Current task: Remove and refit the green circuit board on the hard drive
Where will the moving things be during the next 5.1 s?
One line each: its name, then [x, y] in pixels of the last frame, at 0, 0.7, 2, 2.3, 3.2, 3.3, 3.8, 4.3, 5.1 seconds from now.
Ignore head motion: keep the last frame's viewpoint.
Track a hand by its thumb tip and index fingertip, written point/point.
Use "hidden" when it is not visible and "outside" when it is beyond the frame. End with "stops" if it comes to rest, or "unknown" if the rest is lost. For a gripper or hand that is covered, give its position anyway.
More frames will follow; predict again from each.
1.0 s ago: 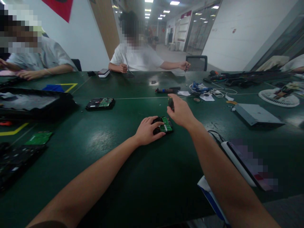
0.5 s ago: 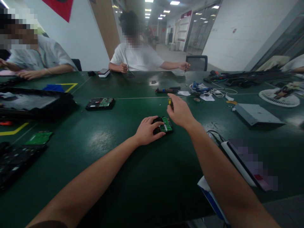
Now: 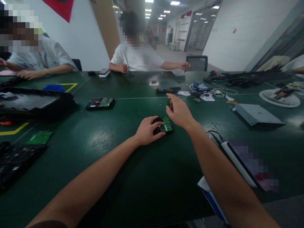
right hand: [168, 106]/[166, 95] [168, 105]/[167, 99] [171, 106]/[170, 103] [171, 107]/[170, 103] [171, 109]/[170, 100] [172, 109]/[170, 100] [171, 107]/[170, 97] [171, 107]/[169, 97] [169, 106]/[167, 97]

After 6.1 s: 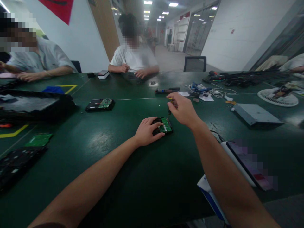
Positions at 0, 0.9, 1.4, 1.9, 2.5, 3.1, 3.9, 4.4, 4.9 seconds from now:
right hand: [169, 103]/[166, 98] [171, 104]/[171, 99] [171, 104]/[169, 99] [171, 104]/[168, 99] [170, 108]/[169, 99] [168, 108]/[170, 100] [168, 107]/[168, 101] [169, 104]/[171, 105] [166, 106]/[166, 99]

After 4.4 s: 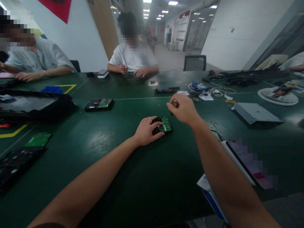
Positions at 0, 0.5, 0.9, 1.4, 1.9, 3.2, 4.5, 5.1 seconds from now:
right hand: [168, 103]/[170, 104] [166, 106]/[166, 98] [167, 107]/[165, 100] [169, 106]/[167, 101] [168, 107]/[166, 99] [168, 107]/[165, 101] [167, 107]/[169, 100] [168, 107]/[167, 99]

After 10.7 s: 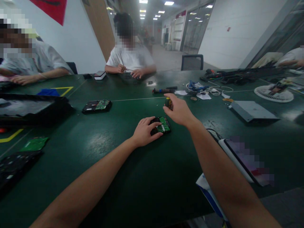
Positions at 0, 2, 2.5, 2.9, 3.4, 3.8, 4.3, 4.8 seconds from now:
black and yellow screwdriver: [169, 104] [170, 99] [168, 101] [169, 101] [168, 101] [170, 100] [174, 100] [177, 97]
black hard drive with loose green circuit board: [19, 161] [19, 161] [14, 161] [19, 156] [61, 141] [114, 125] [148, 122] [151, 122]
left hand: [161, 134]/[161, 123] [35, 146]/[3, 147] [49, 143]/[24, 145] [52, 141]/[34, 137] [85, 137]/[79, 126] [127, 128]/[127, 117] [160, 127]/[160, 116] [142, 116]/[140, 111]
right hand: [165, 107]/[163, 95] [166, 104]/[164, 93] [164, 105]/[163, 95] [165, 105]/[164, 95] [164, 105]/[163, 96] [166, 104]/[165, 95] [169, 102]/[168, 93] [173, 100]/[172, 91]

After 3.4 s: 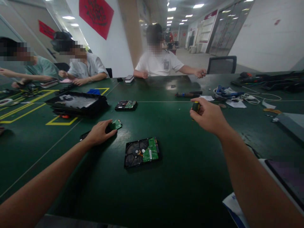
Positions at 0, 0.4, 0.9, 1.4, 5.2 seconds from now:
black and yellow screwdriver: [196, 107] [198, 106] [203, 106] [207, 104] [204, 106]
black hard drive with loose green circuit board: [101, 131] [140, 124] [170, 125] [175, 127] [175, 127]
left hand: [116, 130]/[113, 121] [150, 129]/[151, 118] [182, 132]/[183, 121] [167, 119]/[165, 114] unknown
right hand: [191, 111]/[191, 101] [194, 110]/[193, 101] [198, 108]/[197, 99] [202, 107]/[201, 97] [200, 110]/[196, 101]

